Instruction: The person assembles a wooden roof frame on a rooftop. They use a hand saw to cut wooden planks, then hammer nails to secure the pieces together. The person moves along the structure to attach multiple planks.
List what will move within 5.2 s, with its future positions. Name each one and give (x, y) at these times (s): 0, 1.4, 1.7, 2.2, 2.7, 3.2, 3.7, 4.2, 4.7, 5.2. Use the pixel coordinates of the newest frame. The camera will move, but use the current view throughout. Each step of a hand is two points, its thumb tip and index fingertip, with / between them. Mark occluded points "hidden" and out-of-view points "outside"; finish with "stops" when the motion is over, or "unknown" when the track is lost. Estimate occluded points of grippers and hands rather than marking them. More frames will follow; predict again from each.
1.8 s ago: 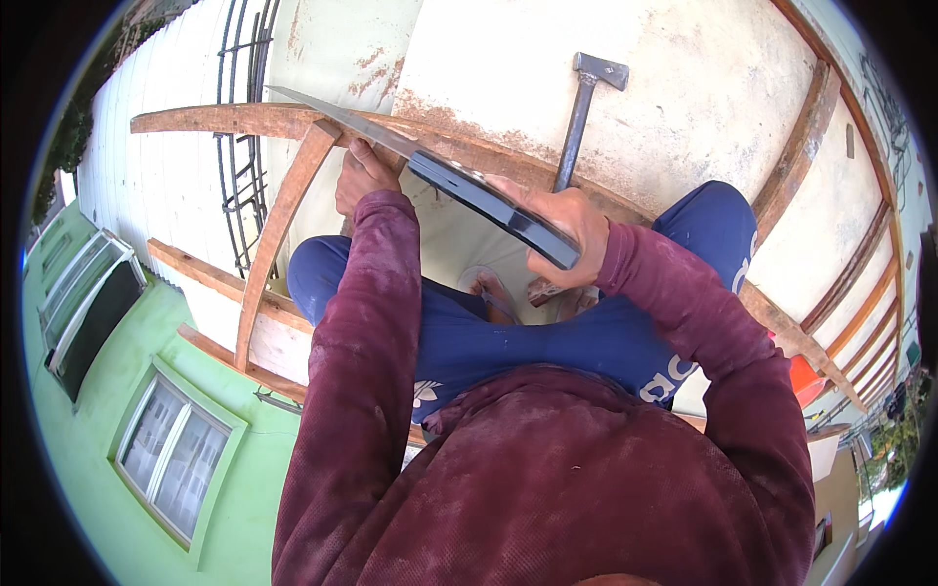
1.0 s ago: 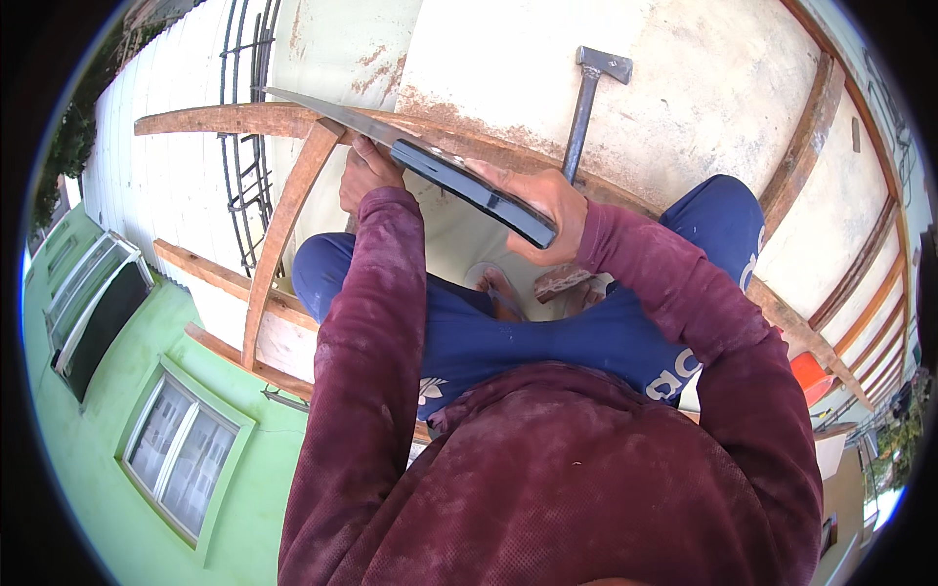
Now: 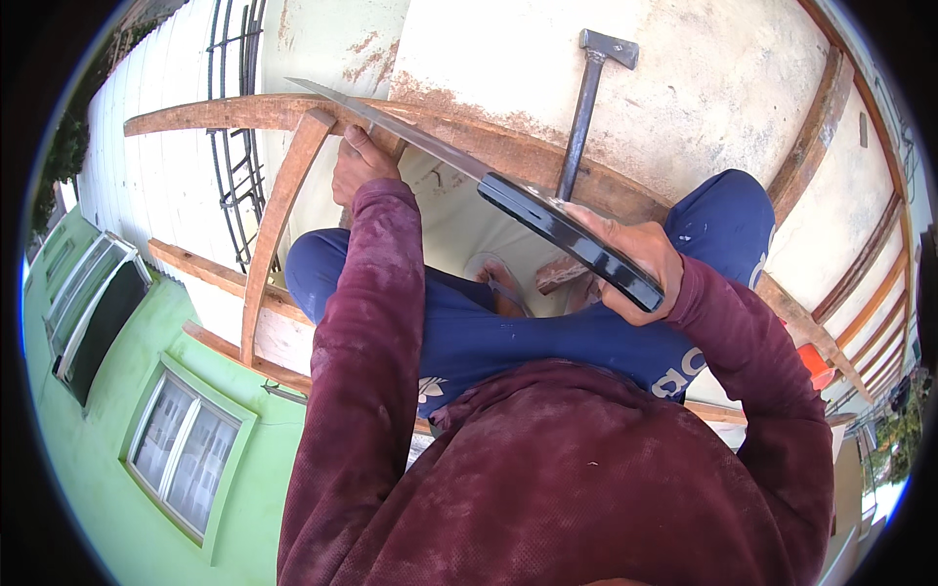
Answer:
hand saw with blue blade and black handle: (487, 183) (432, 148) (412, 138) (495, 177) (462, 150) (423, 134) (445, 149) (634, 103) (789, 159) (765, 128)
short thick wooden plank: (381, 152) (348, 227) (332, 221) (340, 233) (340, 224) (339, 223) (337, 225) (343, 221) (358, 182) (363, 169)
left hand: (351, 124)/(364, 140) (349, 120)/(359, 139) (326, 117)/(338, 128) (339, 115)/(350, 138) (337, 113)/(348, 134) (337, 114)/(351, 134) (336, 117)/(349, 136) (343, 108)/(351, 129) (321, 161)/(314, 171) (312, 213)/(351, 225)
right hand: (585, 257)/(547, 180) (550, 222)/(493, 152) (522, 210)/(472, 143) (590, 252)/(557, 178) (584, 226)/(530, 156) (557, 211)/(493, 145) (568, 236)/(516, 160) (719, 250)/(715, 171) (767, 270)/(785, 245) (734, 257)/(747, 219)

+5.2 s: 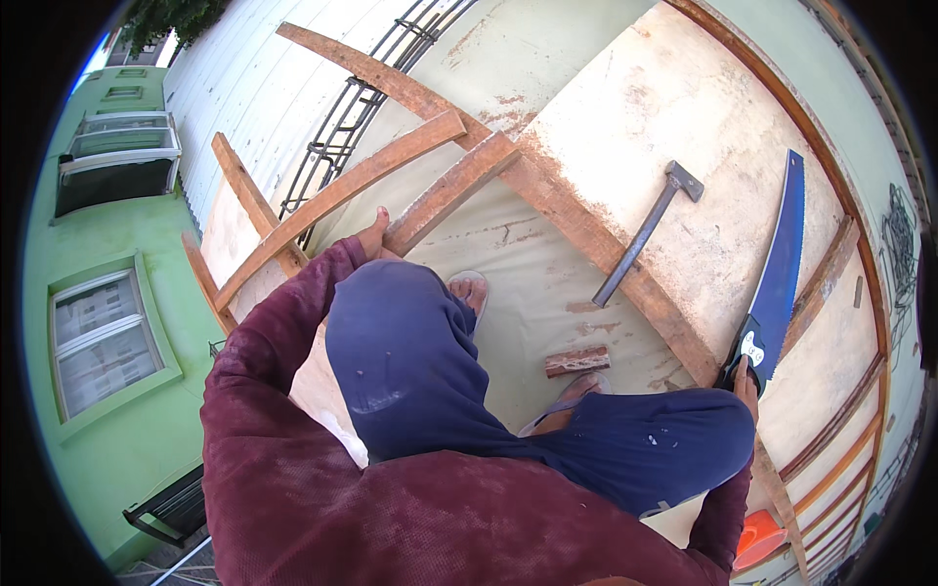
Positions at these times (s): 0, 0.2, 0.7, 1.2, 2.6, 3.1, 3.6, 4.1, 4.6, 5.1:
hand saw with blue blade and black handle: (777, 278) (774, 290) (709, 233) stops
metal hatchet hammer: (648, 229) (648, 229) (648, 229) (648, 229) (668, 223) (687, 235) (682, 231) (561, 226) (536, 237) (570, 185)
short thick wooden plank: (440, 198) (458, 203) (762, 162) (723, 185) (583, 100) (592, 100) (595, 99) (590, 105) (586, 113) (584, 111)
left hand: (380, 203)/(398, 240) (390, 208)/(398, 240) (664, 121)/(648, 127) (752, 105)/(740, 99) (621, 87)/(617, 42) (618, 88)/(609, 40) (623, 87)/(613, 36) (629, 87)/(619, 41) stops
right hand: (726, 391)/(747, 355) (743, 382)/(768, 336) (812, 243)/(722, 210) (759, 292)/(717, 275) (628, 210)/(661, 202) (654, 264)/(662, 264) (652, 270)/(667, 261) (590, 255)/(611, 244) (576, 225)/(602, 220) (597, 210)/(623, 224)

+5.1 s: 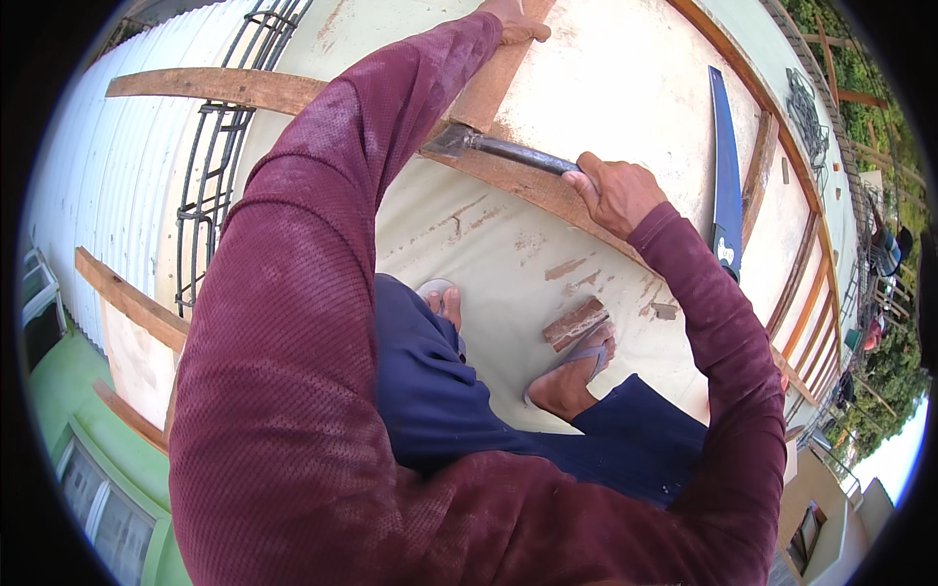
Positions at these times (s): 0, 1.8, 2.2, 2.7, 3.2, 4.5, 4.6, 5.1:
metal hatchet hammer: (506, 151) (499, 163) (532, 177) (517, 167) (556, 198) outside outside outside
short thick wooden plank: (498, 66) (499, 50) (509, 56) (518, 46) (517, 45) (540, 26) (532, 23) (529, 23)
left hand: (552, 35)/outside (538, 41)/outside (557, 36)/outside (554, 26)/outside (533, 45)/(504, 51) (548, 68)/(512, 15) (546, 67)/(510, 16) (546, 58)/(507, 14)
right hand: (573, 176)/(597, 183) (517, 226)/(519, 241) (528, 227)/(526, 239) (539, 224)/(529, 242) (552, 219)/(518, 234) outside outside outside

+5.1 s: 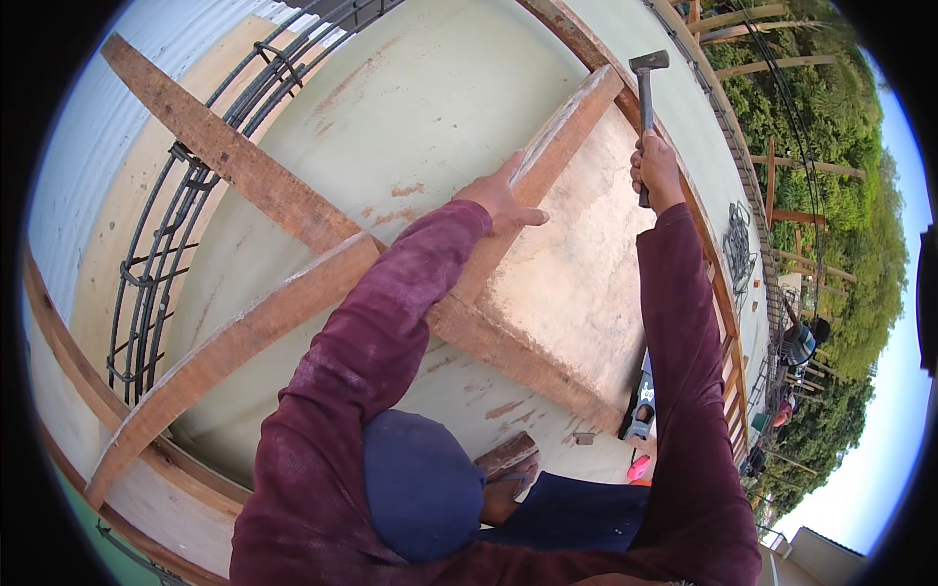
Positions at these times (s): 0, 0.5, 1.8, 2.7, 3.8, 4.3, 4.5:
metal hatchet hammer: (646, 108) (702, 94) (624, 122) (512, 300) (497, 314) (535, 378) (537, 384)
short thick wooden plank: (536, 173) (536, 175) (531, 181) (513, 185) (509, 193) (497, 199) (493, 207)
left hand: (543, 219)/(516, 152) (545, 219)/(516, 156) (542, 211)/(502, 160) (531, 200)/(504, 172) (526, 194)/(503, 156) (525, 200)/(505, 167) (529, 204)/(511, 170)
right hand: (651, 130)/(640, 146) (681, 122)/(666, 135) (622, 149)/(615, 170) (546, 348)/(553, 353) (525, 369)/(533, 371) (540, 400)/(511, 416) (518, 396)/(486, 405)

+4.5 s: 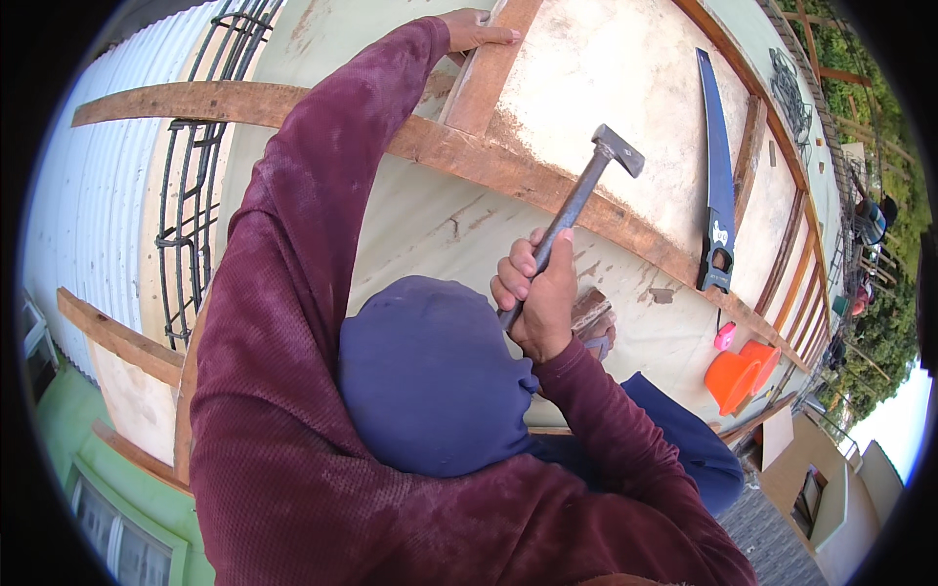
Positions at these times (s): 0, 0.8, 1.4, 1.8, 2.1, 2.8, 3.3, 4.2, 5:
metal hatchet hammer: (575, 208) (583, 204) (514, 203) (578, 196) (659, 201) (555, 190) (591, 190) (583, 173) (558, 184)
short thick wooden plank: (491, 59) (489, 60) (489, 60) (498, 59) (493, 58) (504, 49) (510, 46) (509, 50) (504, 52)
left hand: (521, 42)/(500, 24) (515, 39)/(506, 36) (518, 41)/(503, 36) (535, 42)/(503, 32) (524, 43)/(477, 21) (542, 43)/(491, 32) (552, 44)/(499, 43) (550, 43)/(503, 43) (543, 49)/(494, 45)
right hand: (557, 227)/(522, 243) (585, 218)/(559, 235) (551, 215)/(530, 235) (586, 212)/(562, 224) (643, 217)/(617, 224) (564, 213)/(541, 234) (583, 209)/(558, 228) (572, 237)/(566, 255) (538, 241)/(545, 243)

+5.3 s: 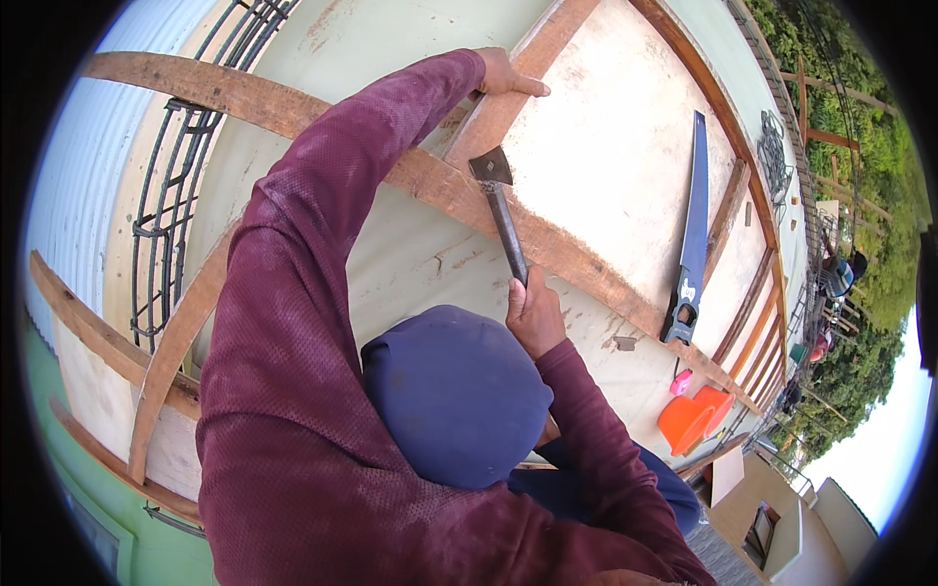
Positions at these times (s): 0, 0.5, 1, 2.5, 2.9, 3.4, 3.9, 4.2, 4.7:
metal hatchet hammer: (504, 223) (671, 58) outside hidden (608, 407) stops
short thick wooden plank: (522, 79) (532, 59) (530, 61) (519, 57) stops
long narrow wooden plank: (177, 334) (177, 334) (177, 334) (177, 334) (177, 334) (171, 389) (220, 449) outside (114, 400)
orange bucket of nails: (683, 423) (683, 423) (683, 423) (683, 423) (683, 423) (692, 449) (661, 462) (654, 491) (672, 451)
left hand: (548, 100)/(499, 78) (549, 85)/(502, 57) (541, 86)/(492, 69) (387, 160)/(383, 169) (280, 92)/(283, 92) (204, 267)/(168, 230) (235, 382)/(188, 323) unknown
right hand: (513, 283)/(523, 289) (664, 111)/(653, 128) (615, 27)/(615, 46) (574, 400)/(570, 400) (656, 405)/(669, 406) (674, 413)/(679, 412) (648, 396)/(656, 393) (652, 399)/(645, 399) (631, 415)/(631, 404)

